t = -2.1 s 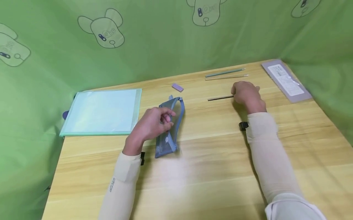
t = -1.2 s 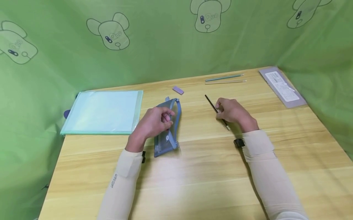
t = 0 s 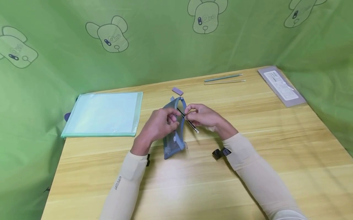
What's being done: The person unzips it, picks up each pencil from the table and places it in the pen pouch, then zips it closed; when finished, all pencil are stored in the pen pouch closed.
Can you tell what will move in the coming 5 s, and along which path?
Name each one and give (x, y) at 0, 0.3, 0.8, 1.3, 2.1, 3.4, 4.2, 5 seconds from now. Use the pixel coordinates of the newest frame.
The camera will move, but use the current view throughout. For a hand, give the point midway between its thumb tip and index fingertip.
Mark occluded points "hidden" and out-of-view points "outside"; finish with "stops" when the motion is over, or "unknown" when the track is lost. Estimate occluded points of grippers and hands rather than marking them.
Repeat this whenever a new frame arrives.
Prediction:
blue mesh pen pouch: (174, 131) (174, 132) (173, 127) (172, 127) (172, 127) (170, 127) (168, 128) (167, 128)
yellow pencil: (224, 82) (224, 82) (224, 82) (224, 82) (224, 82) (218, 99) (214, 112) (193, 112)
left hand: (187, 120) (187, 119) (183, 114) (182, 115) (181, 118) stops
right hand: (195, 117) (190, 117) (184, 121) (194, 113) (237, 79) (226, 100) (226, 115) (208, 115)

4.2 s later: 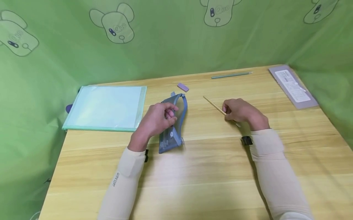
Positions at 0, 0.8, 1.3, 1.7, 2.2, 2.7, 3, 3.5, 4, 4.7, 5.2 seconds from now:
yellow pencil: (222, 111) (202, 112) (191, 116) (183, 115) (180, 121) hidden hidden hidden hidden hidden hidden
right hand: (233, 115) (216, 114) (205, 118) (195, 117) (189, 117) (189, 121) (195, 115) (220, 97) (241, 81) (243, 74) (243, 82)

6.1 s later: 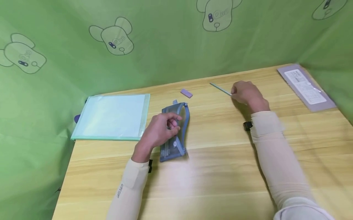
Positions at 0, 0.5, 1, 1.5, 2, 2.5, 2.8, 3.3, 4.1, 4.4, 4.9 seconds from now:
blue mesh pen pouch: (175, 134) (173, 134) (174, 135) (174, 135) (174, 135) (172, 132) (173, 132) (178, 134) (176, 127) (178, 123) (171, 127)
teal pencil: (228, 93) (225, 95) (223, 96) (224, 100) (221, 107) (207, 113) (196, 123) (187, 120) (180, 121) (178, 121) hidden
left hand: (188, 125) (187, 124) (188, 125) (188, 125) (188, 125) (185, 121) (185, 120) (189, 121) (184, 116) (179, 117) (175, 117)
right hand: (241, 96) (246, 105) (233, 99) (235, 103) (229, 107) (217, 113) (208, 122) (198, 121) (189, 127) (204, 110) (201, 111)

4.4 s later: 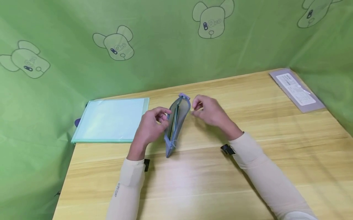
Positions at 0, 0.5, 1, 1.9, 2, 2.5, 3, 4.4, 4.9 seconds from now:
blue mesh pen pouch: (176, 124) (170, 128) (168, 129) (160, 135) (160, 135) (158, 137) (167, 129) (192, 121) (198, 118)
left hand: (177, 118) (173, 118) (168, 117) (185, 120) (186, 120) (185, 119) (171, 125) (173, 123) (175, 122)
right hand: (201, 112) (198, 113) (198, 116) (188, 125) (187, 125) (186, 128) (200, 118) (196, 114) (177, 120)

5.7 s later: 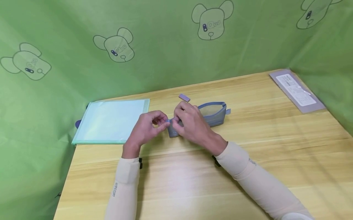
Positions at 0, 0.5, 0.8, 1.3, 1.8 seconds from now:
blue mesh pen pouch: (199, 119) (198, 119) (190, 122) (184, 121) (183, 120)
left hand: (177, 123) (177, 124) (171, 123) (162, 122) (162, 123)
right hand: (185, 121) (190, 119) (196, 116) (210, 111) (222, 105)

